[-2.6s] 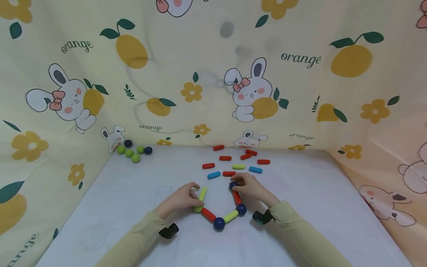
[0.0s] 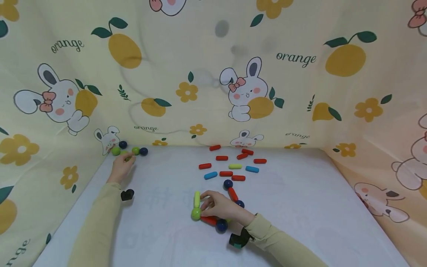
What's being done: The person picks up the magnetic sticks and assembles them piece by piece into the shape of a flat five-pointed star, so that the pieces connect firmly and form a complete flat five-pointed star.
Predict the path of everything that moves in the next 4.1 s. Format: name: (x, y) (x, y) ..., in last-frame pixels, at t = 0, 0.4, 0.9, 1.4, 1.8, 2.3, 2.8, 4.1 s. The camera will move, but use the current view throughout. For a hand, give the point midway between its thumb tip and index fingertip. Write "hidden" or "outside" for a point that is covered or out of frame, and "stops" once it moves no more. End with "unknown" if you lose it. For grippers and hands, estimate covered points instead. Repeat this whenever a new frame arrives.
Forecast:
green magnetic ball: (129, 158) (136, 165) (162, 173) (195, 186) (197, 189) (199, 190) (209, 185) (212, 184)
red magnetic stick: (238, 178) (238, 178) (238, 178) (238, 178) (238, 178) (238, 178) (238, 178) (225, 188)
left hand: (138, 156) (143, 164) (168, 170) (201, 182) (206, 189) (206, 193) (211, 188) (215, 185)
right hand: (204, 206) (204, 206) (204, 206) (203, 207) (206, 205) (227, 184) (239, 193) (229, 188)

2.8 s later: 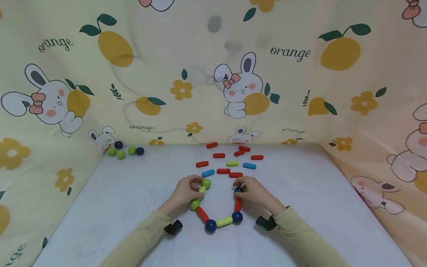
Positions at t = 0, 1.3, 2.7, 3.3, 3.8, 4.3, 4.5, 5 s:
magnetic stick and ball assembly: (218, 207) (215, 206) (215, 206) (215, 206) (215, 207) (207, 206) (200, 204) (188, 199)
green magnetic ball: (206, 183) (209, 182) (210, 182) (214, 185) (214, 185) (205, 185) (199, 183) (187, 179)
red magnetic stick: (236, 175) (222, 186) (222, 187) (224, 192) (224, 192) (216, 191) (209, 189) (197, 184)
left hand: (208, 186) (212, 183) (217, 180) (220, 182) (204, 190) (192, 198) (186, 196) (174, 191)
right hand: (237, 191) (226, 186) (242, 195) (239, 195) (240, 195) (231, 193) (225, 190) (215, 173)

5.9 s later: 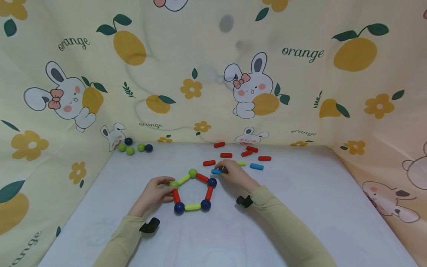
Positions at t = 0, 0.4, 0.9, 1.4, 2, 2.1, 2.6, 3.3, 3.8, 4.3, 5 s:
red magnetic stick: (202, 178) (202, 178) (202, 178) (202, 178) (202, 178) (202, 178) (202, 178) (198, 170) stops
light blue magnetic stick: (217, 171) (225, 180) (220, 183) (221, 184) (221, 184) (221, 184) (221, 184) (219, 177) stops
red magnetic stick: (209, 162) (209, 162) (209, 162) (209, 162) (209, 163) (209, 163) (214, 160) (224, 186) (220, 191) stops
left hand: (178, 184) (179, 182) (178, 183) (177, 183) (177, 183) (177, 184) (177, 183) (177, 181) (177, 181) (177, 181) (178, 170)
right hand: (221, 172) (229, 180) (225, 184) (224, 164) (215, 161) (215, 162) (220, 161) (230, 184) (225, 189) (228, 186) (215, 208)

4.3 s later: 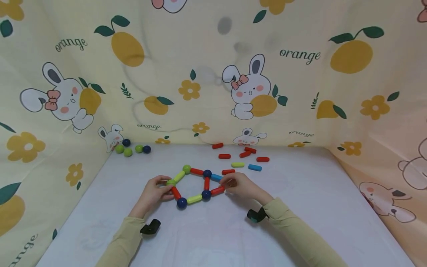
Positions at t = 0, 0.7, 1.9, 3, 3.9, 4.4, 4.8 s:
magnetic stick and ball assembly: (191, 186) (191, 186) (204, 195) (216, 198) stops
green magnetic ball: (187, 169) (187, 169) (185, 202) (204, 215) stops
red magnetic stick: (197, 171) (197, 172) (188, 190) (200, 203) stops
light blue magnetic stick: (217, 177) (217, 178) (195, 171) (194, 181) stops
red magnetic stick: (218, 191) (217, 191) (208, 171) (206, 175) stops
dark blue magnetic ball: (147, 149) (147, 149) (147, 149) (147, 149) (148, 150) (160, 155) (165, 158)
left hand: (176, 182) (177, 171) (185, 192) (158, 151) (146, 139) (165, 149) (172, 156)
right hand: (227, 187) (213, 209) (227, 183) (240, 189) stops

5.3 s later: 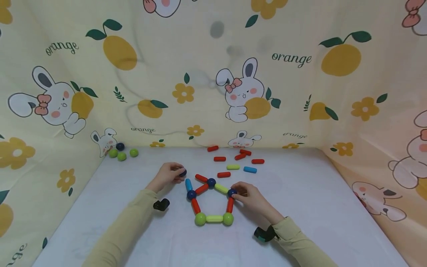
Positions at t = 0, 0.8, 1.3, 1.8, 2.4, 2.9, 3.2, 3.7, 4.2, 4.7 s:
magnetic stick and ball assembly: (212, 202) (211, 200) (211, 200) (211, 200) (205, 198) (200, 193) stops
green magnetic ball: (200, 219) (200, 219) (200, 219) (200, 219) (193, 216) (184, 207) (183, 205) stops
red magnetic stick: (195, 206) (195, 206) (195, 206) (195, 206) (189, 204) (183, 195) stops
light blue magnetic stick: (189, 185) (189, 185) (189, 185) (189, 185) (186, 182) (186, 174) stops
red magnetic stick: (202, 178) (202, 178) (202, 178) (202, 178) (196, 177) (196, 172) stops
dark blue magnetic ball: (182, 173) (190, 176) (191, 175) (191, 174) (186, 173) (188, 165) (189, 164) stops
red magnetic stick: (224, 174) (224, 174) (224, 174) (224, 174) (224, 174) (224, 174) (223, 174) (215, 175) stops
left hand: (188, 169) (196, 172) (196, 171) (189, 172) (190, 190) (186, 182) stops
right hand: (235, 192) (235, 192) (235, 192) (235, 191) (229, 190) (230, 173) (227, 174) (220, 174) (241, 163) (236, 167)

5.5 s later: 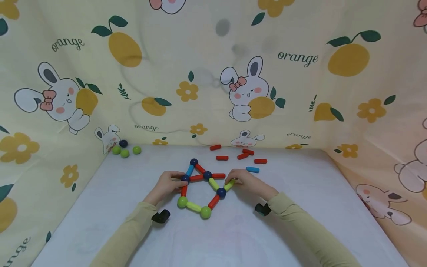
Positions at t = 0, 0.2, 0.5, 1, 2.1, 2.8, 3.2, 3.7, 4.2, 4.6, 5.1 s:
magnetic stick and ball assembly: (202, 191) (201, 192) (202, 191) (202, 191) (215, 196) (223, 198) (229, 202) stops
green magnetic ball: (182, 202) (182, 202) (182, 202) (183, 202) (228, 215) (246, 210) (255, 208) stops
red magnetic stick: (184, 191) (184, 191) (184, 191) (184, 190) (216, 211) (234, 212) (245, 213) stops
light blue magnetic stick: (190, 171) (190, 171) (190, 171) (190, 171) (192, 200) (208, 212) (220, 221) stops
red magnetic stick: (201, 169) (201, 169) (201, 169) (201, 169) (194, 189) (203, 200) (211, 210) stops
dark blue magnetic ball: (193, 162) (193, 162) (193, 162) (194, 163) (182, 194) (194, 210) (206, 223) stops
red magnetic stick: (218, 176) (218, 176) (218, 176) (219, 176) (208, 175) (208, 180) (210, 189) stops
lime green magnetic stick: (230, 185) (229, 184) (229, 185) (230, 184) (221, 170) (218, 171) (216, 175) stops
green magnetic ball: (137, 150) (137, 150) (137, 150) (137, 150) (137, 150) (137, 150) (137, 150) (137, 150) (137, 150) (137, 150) (149, 157)
left hand: (191, 179) (191, 178) (191, 175) (194, 156) (185, 186) (195, 194) (201, 203) (152, 146) (136, 136) (136, 139) (156, 154)
right hand: (232, 185) (231, 184) (237, 181) (231, 197) (242, 179) (252, 183) stops

